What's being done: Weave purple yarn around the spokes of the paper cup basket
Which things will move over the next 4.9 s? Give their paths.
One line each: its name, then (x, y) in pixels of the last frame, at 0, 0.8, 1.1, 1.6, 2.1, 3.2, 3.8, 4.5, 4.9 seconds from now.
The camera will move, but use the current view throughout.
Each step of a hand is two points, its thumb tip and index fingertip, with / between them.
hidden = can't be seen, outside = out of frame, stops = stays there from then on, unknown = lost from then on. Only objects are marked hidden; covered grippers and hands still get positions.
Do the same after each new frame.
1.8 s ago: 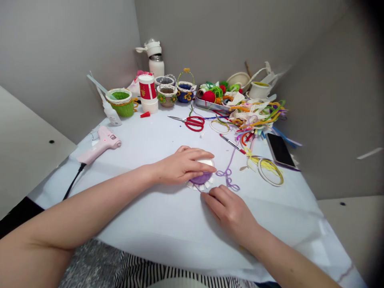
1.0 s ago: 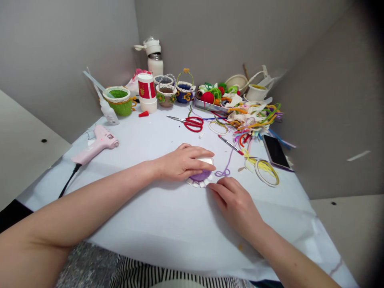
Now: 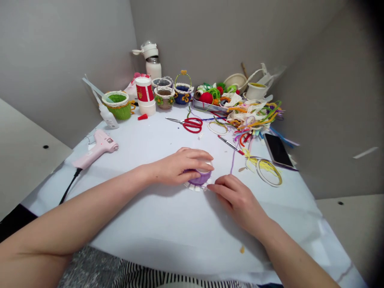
purple yarn strand: (232, 168) (232, 169) (232, 162) (232, 168) (232, 163) (232, 172) (231, 173) (231, 159) (234, 163)
left hand: (200, 174)/(215, 172) (199, 175)/(214, 174) (198, 175)/(214, 174) (200, 178)/(214, 177) (200, 185)/(214, 176) (197, 182)/(214, 174) (202, 181)/(213, 175) (196, 176)/(211, 171) (208, 180)/(212, 171)
right hand: (218, 190)/(208, 188) (216, 188)/(210, 187) (213, 179)/(210, 181) (219, 188)/(216, 190) (215, 180)/(215, 180) (203, 191)/(205, 190) (205, 192)/(202, 190) (214, 185)/(216, 170) (213, 189)/(209, 186)

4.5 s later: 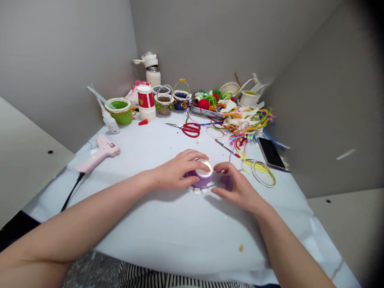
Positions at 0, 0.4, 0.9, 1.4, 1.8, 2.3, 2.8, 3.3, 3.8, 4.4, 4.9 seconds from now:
purple yarn strand: (229, 162) (231, 165) (228, 167) (223, 172) (223, 175) (223, 173) (226, 165) (226, 166) (223, 172) (226, 162) (227, 163)
left hand: (196, 178)/(210, 174) (207, 182)/(211, 174) (199, 174)/(213, 170) (200, 175)/(214, 173) (204, 179)/(214, 173) (203, 178)/(213, 173) (204, 181)/(213, 174) (203, 177)/(216, 171) (202, 177)/(214, 173) (201, 177)/(215, 174) (204, 179)/(215, 174)
right hand: (213, 187)/(215, 172) (212, 191)/(208, 188) (211, 194)/(208, 191) (211, 195)/(206, 194) (209, 200)/(201, 197) (213, 194)/(208, 191) (210, 181)/(210, 184) (217, 188)/(208, 185) (211, 199)/(204, 194) (214, 182)/(209, 183) (212, 183)/(208, 184)

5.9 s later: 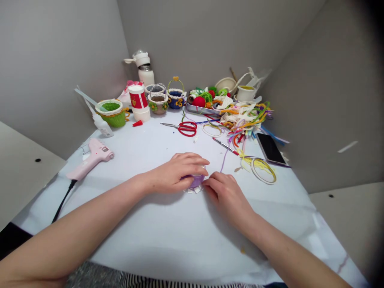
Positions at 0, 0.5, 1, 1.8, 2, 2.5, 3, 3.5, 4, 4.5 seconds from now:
purple yarn strand: (223, 163) (223, 162) (224, 163) (222, 169) (224, 162) (223, 164) (221, 172) (222, 167) (223, 164) (224, 163)
left hand: (191, 179)/(209, 178) (199, 181)/(209, 178) (199, 179)/(210, 169) (193, 177)/(209, 172) (193, 177)/(209, 172) (200, 182)/(209, 174) (196, 179)/(209, 174) (196, 179)/(209, 176) (195, 179)/(209, 176) (202, 185)/(208, 176)
right hand: (207, 186)/(203, 187) (207, 182)/(204, 184) (210, 185)/(207, 186) (209, 192)/(204, 190) (208, 184)/(204, 186) (209, 187)/(203, 187) (206, 200)/(202, 200) (210, 189)/(206, 189) (211, 187)/(208, 188) (212, 183)/(211, 185)

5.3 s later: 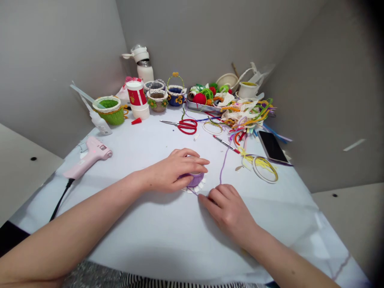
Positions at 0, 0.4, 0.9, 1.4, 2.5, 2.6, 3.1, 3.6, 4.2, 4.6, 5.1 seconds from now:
purple yarn strand: (221, 171) (222, 167) (223, 159) (221, 170) (221, 172) (221, 172) (222, 167) (223, 159) (222, 168) (223, 169) (224, 165)
left hand: (189, 177)/(209, 174) (189, 177)/(209, 174) (200, 179)/(206, 173) (193, 180)/(209, 178) (192, 177)/(207, 176) (192, 177)/(207, 176) (192, 177)/(209, 176) (200, 178)/(206, 173) (191, 176)/(211, 176) stops
right hand: (207, 201)/(200, 198) (211, 191)/(204, 188) (209, 179)/(203, 179) (209, 200)/(203, 200) (204, 203)/(197, 194) (205, 201)/(199, 193) (212, 192)/(204, 188) (209, 180)/(204, 180) (211, 195)/(203, 192) (211, 197)/(204, 192) (213, 186)/(207, 184)

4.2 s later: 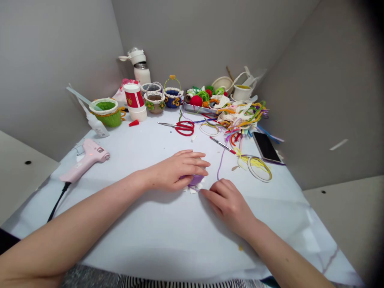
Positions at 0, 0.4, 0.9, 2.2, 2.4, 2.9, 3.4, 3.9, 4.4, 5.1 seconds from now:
purple yarn strand: (219, 168) (220, 169) (221, 165) (221, 168) (221, 170) (227, 172) (228, 167) (229, 166) (229, 165) (226, 175)
left hand: (189, 177)/(209, 177) (188, 178)/(208, 179) (189, 179)/(209, 180) (202, 183)/(206, 176) (198, 180)/(210, 176) (197, 179)/(209, 175) (198, 180)/(209, 175) (197, 180)/(209, 176) (202, 183)/(210, 177) (195, 180)/(208, 176)
right hand: (208, 194)/(201, 192) (209, 197)/(202, 192) (211, 186)/(204, 184) (207, 191)/(202, 190) (207, 195)/(201, 194) (207, 198)/(200, 192) (206, 188)/(202, 188) (209, 183)/(207, 186) (208, 182)/(205, 184) (205, 203)/(199, 201)

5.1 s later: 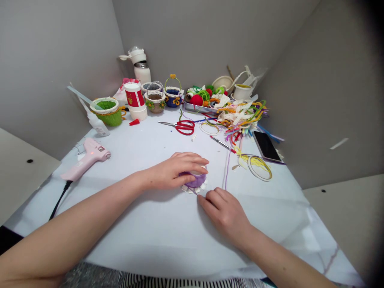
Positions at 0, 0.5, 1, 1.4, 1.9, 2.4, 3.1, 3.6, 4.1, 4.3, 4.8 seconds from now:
purple yarn strand: (226, 174) (229, 166) (231, 166) (231, 170) (231, 168) (227, 171) (228, 164) (227, 165) stops
right hand: (205, 202)/(200, 199) (208, 185)/(204, 186) (207, 184)/(204, 184) (212, 193)/(204, 192) (214, 190)/(206, 187) (210, 198)/(203, 197) (208, 181)/(203, 181) (210, 188)/(202, 187) (209, 198)/(200, 195) (209, 198)/(200, 195) (212, 190)/(204, 187)

